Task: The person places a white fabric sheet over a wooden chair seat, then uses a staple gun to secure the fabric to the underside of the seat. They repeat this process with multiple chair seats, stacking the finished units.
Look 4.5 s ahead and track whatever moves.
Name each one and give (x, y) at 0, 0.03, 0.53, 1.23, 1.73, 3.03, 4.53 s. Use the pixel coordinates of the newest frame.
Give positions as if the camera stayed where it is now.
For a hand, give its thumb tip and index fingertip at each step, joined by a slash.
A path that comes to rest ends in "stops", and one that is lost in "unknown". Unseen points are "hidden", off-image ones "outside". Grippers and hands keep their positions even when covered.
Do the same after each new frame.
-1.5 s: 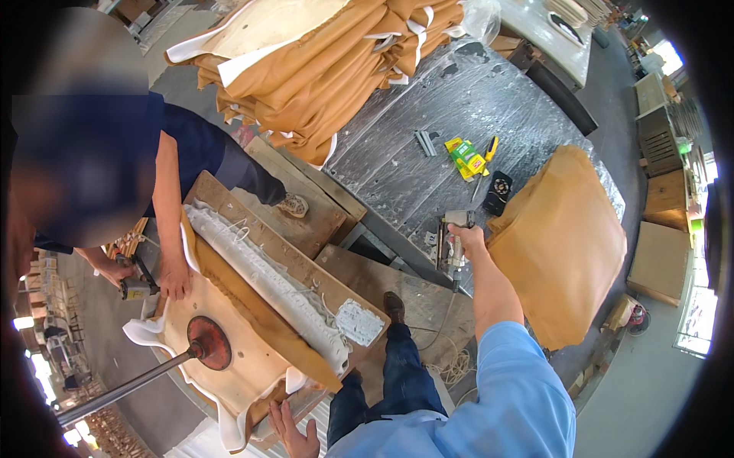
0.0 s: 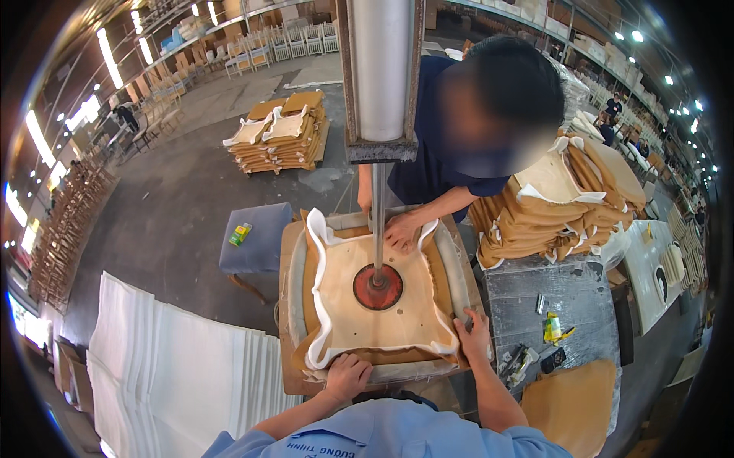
tan leather sheet: (570, 409) (570, 409) (570, 409) (570, 409) (570, 409) (570, 409) (584, 404)
square swivelling seat mold: (378, 309) (379, 306) (382, 305) (379, 304) (380, 303) (418, 305) (431, 289)
left hand: (374, 366)/(369, 367) (373, 366)/(369, 367) (372, 364)/(367, 366) (370, 362)/(365, 365) (369, 362)/(365, 364) (379, 377)/(391, 359) (424, 383)/(418, 362)
right hand: (456, 321)/(467, 309) (455, 320)/(466, 308) (453, 319)/(464, 305) (451, 319)/(462, 306) (450, 319)/(461, 305) (495, 411)/(495, 411) (583, 408)/(577, 407)

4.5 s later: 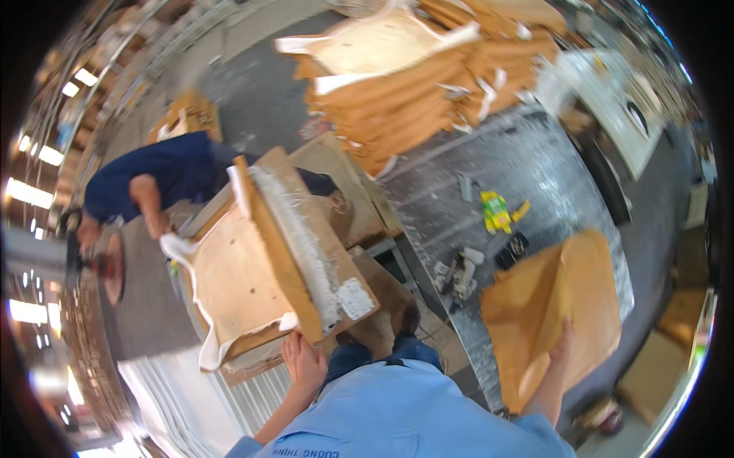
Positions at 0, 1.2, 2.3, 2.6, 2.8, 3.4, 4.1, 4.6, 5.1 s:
tan upholstered wooden chair seat: (243, 273) (239, 278) (327, 242) (364, 188) (360, 61) (374, 36) (349, 45) (361, 47) (361, 46)
square swivelling seat mold: (281, 258) (233, 290) (233, 290) (233, 290) (233, 290) (255, 283) (250, 289) (251, 281) (250, 282)
left hand: (321, 351)/(305, 334) (272, 353)/(255, 336) (263, 170)/(267, 127) (244, 175)/(226, 146) (291, 268)/(279, 249) (355, 322)/(354, 313) (352, 331)/(352, 320) (347, 339)/(346, 324) (330, 345)/(333, 333)
right hand: (567, 312)/(561, 308) (315, 314)/(311, 308) (430, 301)/(439, 247) (450, 253)/(461, 226) (443, 117)/(451, 105) (394, 50)/(406, 58) (392, 50)/(424, 53) (409, 44)/(431, 32) (522, 289)/(523, 288)

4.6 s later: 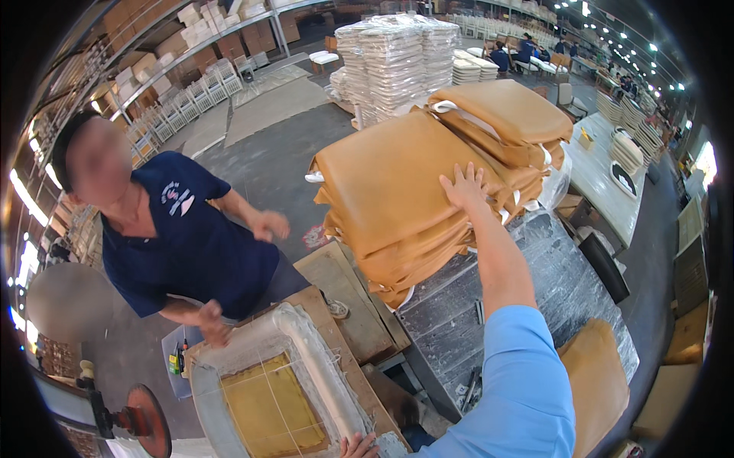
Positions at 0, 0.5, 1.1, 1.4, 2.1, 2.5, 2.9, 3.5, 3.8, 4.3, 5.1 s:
tan leather sheet: (594, 384) (594, 384) (570, 394) (570, 395) (578, 398) (653, 368) (568, 392) outside (240, 432) (96, 355) (215, 421)
square swivelling seat mold: (273, 403) (280, 412) (287, 411) (278, 411) (280, 414) (265, 427) outside outside stops
left hand: (381, 456)/(378, 444) outside/(369, 454) outside outside outside outside outside/(302, 449) (204, 446)/(211, 437) (145, 372)/(151, 368) (37, 323)/(43, 314) (195, 454)/(194, 448)
right hand: (442, 177)/(460, 161) (539, 389)/(540, 387) (517, 399)/(515, 391) (530, 401)/(532, 395) (605, 387)/(602, 381) unknown

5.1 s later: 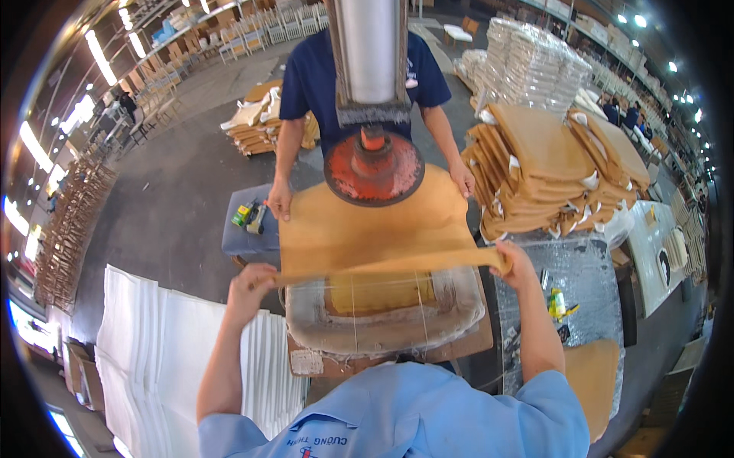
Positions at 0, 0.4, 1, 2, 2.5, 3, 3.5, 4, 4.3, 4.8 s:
tan leather sheet: (376, 229) (389, 274) (390, 277) (393, 271) (393, 270) (392, 270) (397, 268) (402, 259) (406, 259) (406, 265)
left hand: (276, 279)/(279, 272) (304, 353)/(306, 345) (298, 347)/(299, 342) (405, 351)/(421, 337) (403, 351)/(420, 338) (440, 365)/(443, 330) (453, 323)/(453, 317) (439, 293)/(446, 300) (449, 303)/(454, 300) (451, 327)/(454, 318)
right hand: (504, 238)/(505, 245) (496, 309)/(496, 304) (498, 308)/(496, 309) (470, 326)/(468, 323) (473, 328)/(471, 324) (492, 316)/(498, 304) (493, 320)/(491, 321) (461, 321)/(466, 302) (468, 312)/(469, 298) (475, 323)/(473, 311)

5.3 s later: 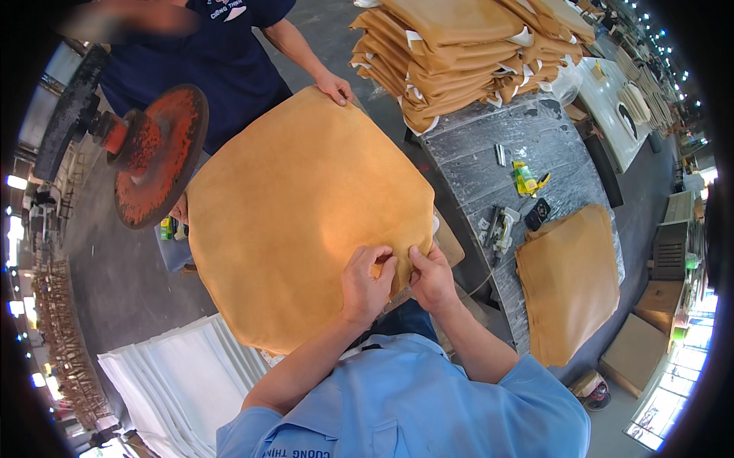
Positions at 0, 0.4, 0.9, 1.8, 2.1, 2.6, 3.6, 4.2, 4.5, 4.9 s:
tan leather sheet: (307, 218) (306, 217) (304, 217) (305, 217) (308, 220) (310, 223) (288, 230) (263, 225) stops
left hand: (392, 259)/(388, 250) (385, 256)/(382, 251) (372, 251)/(372, 249) (432, 190)/(430, 197) (338, 304)/(328, 278) (259, 336)/(258, 331) (347, 311)/(331, 289) (285, 345)/(254, 343) (218, 430)/(204, 441) (197, 455)/outside
right hand: (413, 246)/(407, 231) (408, 248)/(403, 230) (405, 246)/(402, 228) (414, 250)/(410, 238) (429, 240)/(429, 228) (453, 222)/(453, 222) (371, 294)/(372, 278) (363, 281)/(348, 261) (268, 295)/(254, 275) (206, 282)/(197, 262)

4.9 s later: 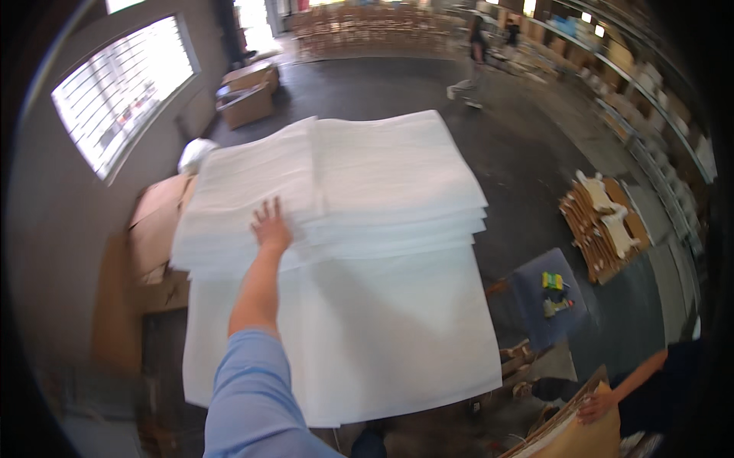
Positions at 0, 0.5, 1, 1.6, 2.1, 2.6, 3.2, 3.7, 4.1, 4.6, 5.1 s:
white fabric padding sheet: (252, 183) (262, 182) (267, 223) (295, 290) (337, 366) (326, 371) (319, 362) (322, 363) (325, 358) (337, 355) (342, 366)
left hand: (283, 230)/(274, 197) (247, 209)/(250, 201) (239, 273)/(257, 273) (294, 345)/(291, 337) (311, 440)/(293, 436) (302, 427)/(306, 429) (285, 441)/(270, 436) (305, 400)/(275, 385) (383, 435)/(369, 409) (373, 449)/(369, 427) (334, 447)/(355, 433)
right hand: (557, 413)/(569, 397) (567, 403)/(576, 388) (567, 402)/(576, 389) (531, 448)/(536, 438) (453, 376)/(452, 365) (321, 371)/(305, 351) (320, 324)/(309, 300) (300, 312)/(293, 290) (349, 378)/(332, 356) (374, 330)/(366, 304) (401, 337)/(402, 312)

